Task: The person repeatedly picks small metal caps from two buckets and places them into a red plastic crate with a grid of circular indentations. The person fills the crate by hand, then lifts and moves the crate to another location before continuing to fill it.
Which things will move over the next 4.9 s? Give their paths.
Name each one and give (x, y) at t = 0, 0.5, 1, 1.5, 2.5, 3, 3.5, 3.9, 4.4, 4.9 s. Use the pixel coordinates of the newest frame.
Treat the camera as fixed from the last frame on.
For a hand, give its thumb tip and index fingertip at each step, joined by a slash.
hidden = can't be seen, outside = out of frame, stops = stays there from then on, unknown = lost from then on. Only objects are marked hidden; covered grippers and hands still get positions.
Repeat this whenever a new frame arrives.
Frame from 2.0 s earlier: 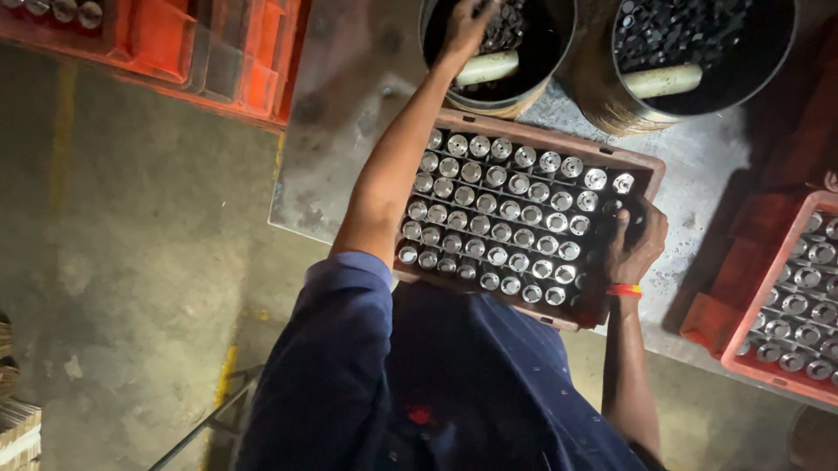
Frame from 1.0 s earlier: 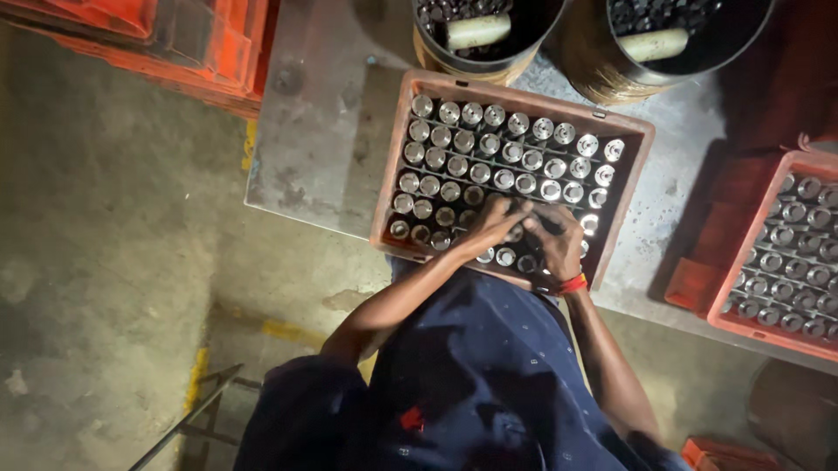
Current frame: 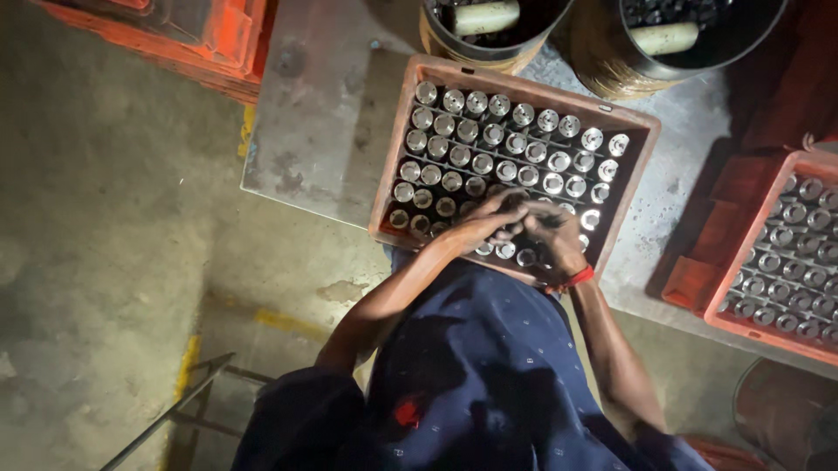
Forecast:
handful of small dark metal caps: (505, 218) (487, 214) (484, 217) (418, 202) (435, 193) (435, 191) (444, 190) (441, 185) (450, 195) hidden
left hand: (519, 210)/(525, 193) (499, 197)/(501, 201) (495, 204)/(498, 192) (415, 177)/(421, 177) (439, 174)/(445, 184) (439, 165)/(446, 171) (447, 166)/(450, 162) (449, 165)/(461, 160) (460, 179)/(461, 179) (488, 18)/(491, 6)
right hand: (527, 214)/(526, 204) (639, 154)/(634, 147) (500, 208)/(494, 198) (449, 96)/(456, 86) (483, 111)/(483, 103) (480, 144)/(482, 136) (502, 100)/(511, 92) (485, 128)/(500, 116) (527, 112)/(548, 101) (552, 142)/(555, 137)

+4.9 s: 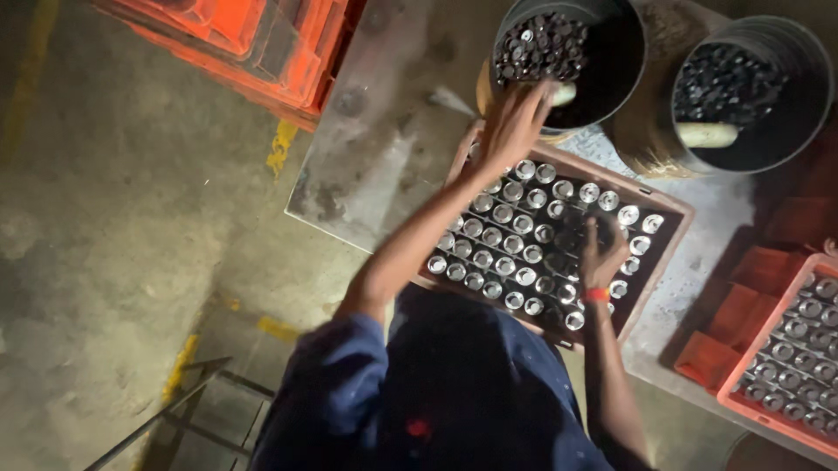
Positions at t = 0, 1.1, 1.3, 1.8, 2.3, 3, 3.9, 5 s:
handful of small dark metal caps: hidden (556, 85) (552, 216) (507, 243) (491, 248) (506, 255) (481, 259) (471, 267)
left hand: (548, 99)/(551, 87) (565, 65)/(579, 68) (565, 202)/(556, 185) (512, 228)/(524, 226) (500, 227)/(509, 225) (519, 240)/(518, 233) (493, 241)/(493, 241) (481, 250)/(481, 252)
right hand: (591, 214)/(594, 209) (571, 246)/(574, 237) (572, 241)/(580, 226) (596, 210)/(603, 204) (585, 179)/(600, 178) (587, 226)/(598, 217) (581, 200)/(592, 189) (569, 204)/(580, 205)

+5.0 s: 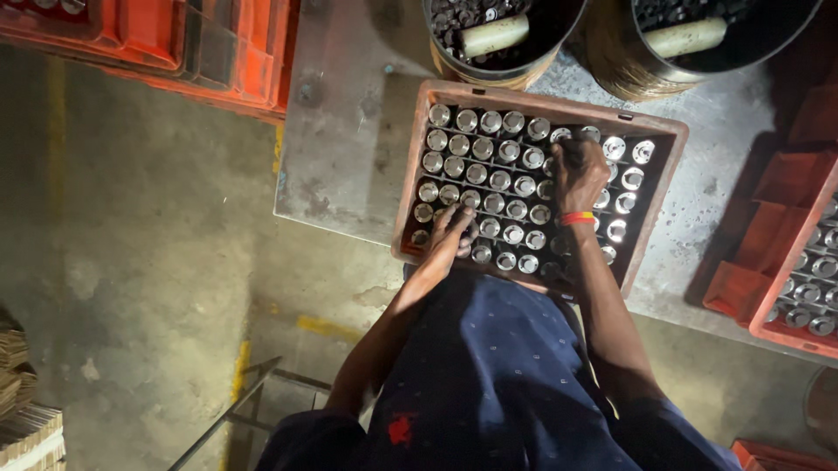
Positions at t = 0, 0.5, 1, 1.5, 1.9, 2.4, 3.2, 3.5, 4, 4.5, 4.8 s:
cream plastic cylinder rod: (495, 35) (495, 35) (495, 35) (495, 35) (495, 35) (495, 35) (495, 35) (495, 35) (515, 3) (580, 247) (592, 276)
handful of small dark metal caps: (465, 232) (472, 229) (510, 224) (488, 227) (499, 224) (486, 233) (483, 124) outside hidden hidden hidden
left hand: (472, 212)/(473, 214) (478, 204)/(486, 207) (516, 198)/(529, 200) (494, 198)/(504, 204) (517, 211)/(519, 192) (495, 211)/(500, 214) (473, 91)/(500, 97) outside (514, 36)/outside (564, 262)/(543, 226) (608, 298)/(582, 258)
right hand: (556, 145)/(568, 144) (566, 125)/(578, 122) (553, 198)/(558, 197) (625, 139)/(624, 129) (569, 183)/(585, 172) (648, 151)/(681, 132) (671, 169)/(683, 162) (662, 168)/(679, 160) (657, 184)/(679, 175) (589, 258)/(618, 218) (591, 284)/(622, 249)

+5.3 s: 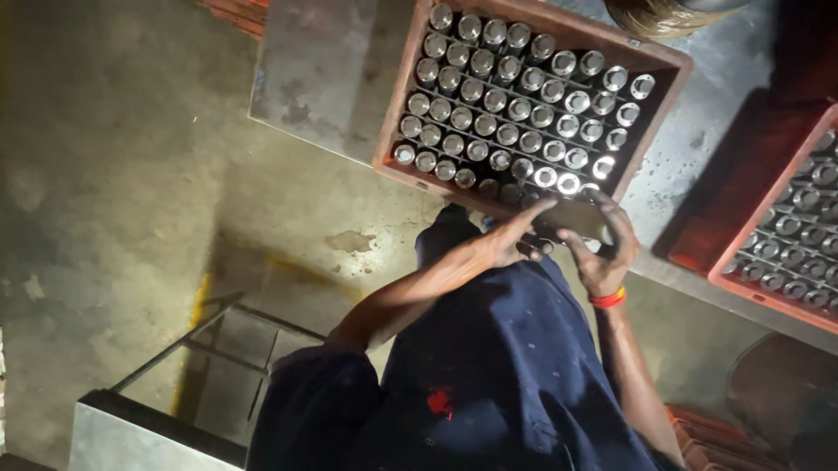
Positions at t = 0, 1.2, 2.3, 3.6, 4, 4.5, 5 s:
cream plastic cylinder rod: (571, 220) (611, 204) (606, 186) (615, 129) (678, 112) (693, 89) (702, 73)
left hand: (552, 199)/(562, 215) (499, 157)/(481, 120) (429, 64)/(435, 47) (437, 53)/(415, 68) stops
right hand: (554, 237)/(607, 205) (599, 203)/(650, 186) (605, 197)/(630, 176) (618, 135)/(642, 112) (646, 120)/(695, 88) (661, 92)/(715, 59) (681, 63)/(738, 31)

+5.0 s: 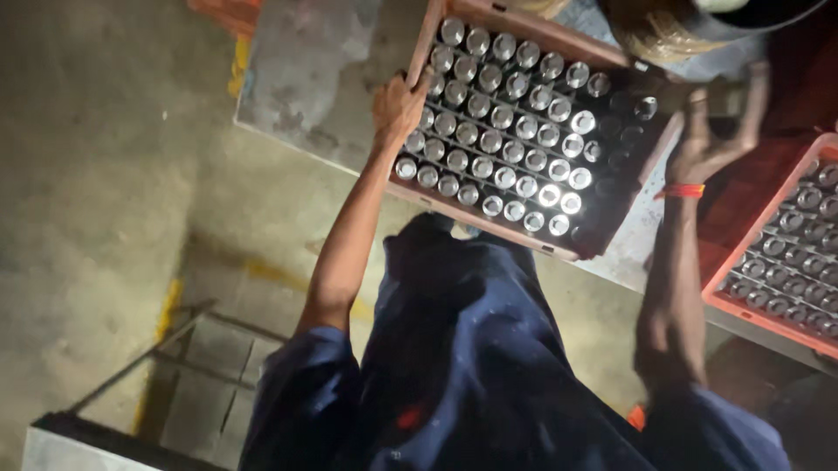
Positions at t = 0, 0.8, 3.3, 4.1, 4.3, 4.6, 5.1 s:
cream plastic cylinder rod: (707, 99) (611, 98) (524, 219) (512, 188) (535, 161) (563, 132) (555, 103)
left hand: (438, 62)/(415, 81) (440, 66)/(407, 65) (425, 68)/(390, 53) (403, 125)/(374, 110) (402, 124)/(372, 110) (398, 123)/(372, 113) (389, 124)/(367, 115)
right hand: (687, 88)/(744, 60) (600, 106)/(631, 71) (525, 229)/(539, 206) (502, 202)/(515, 177) (521, 180)/(540, 162) (545, 147)/(583, 117) (549, 115)/(568, 88)

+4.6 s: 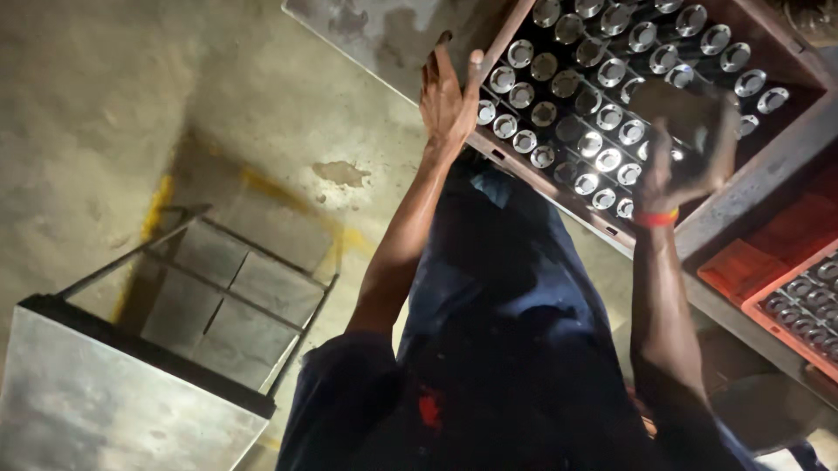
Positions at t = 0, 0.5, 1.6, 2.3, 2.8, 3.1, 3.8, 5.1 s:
cream plastic cylinder rod: (676, 107) (671, 69) outside outside (626, 1) (677, 11) (612, 51) (556, 118)
left hand: (479, 53)/(445, 32) (467, 51)/(439, 33) (470, 58)/(450, 40) (486, 82)/(485, 45) (493, 82)/(495, 51) (494, 80)/(493, 50) (495, 74)/(482, 48) outside
right hand: (646, 120)/(707, 95) (656, 82)/(693, 54) outside outside (630, 8)/outside (660, 17)/outside (612, 55)/(673, 15) (554, 115)/(600, 97)

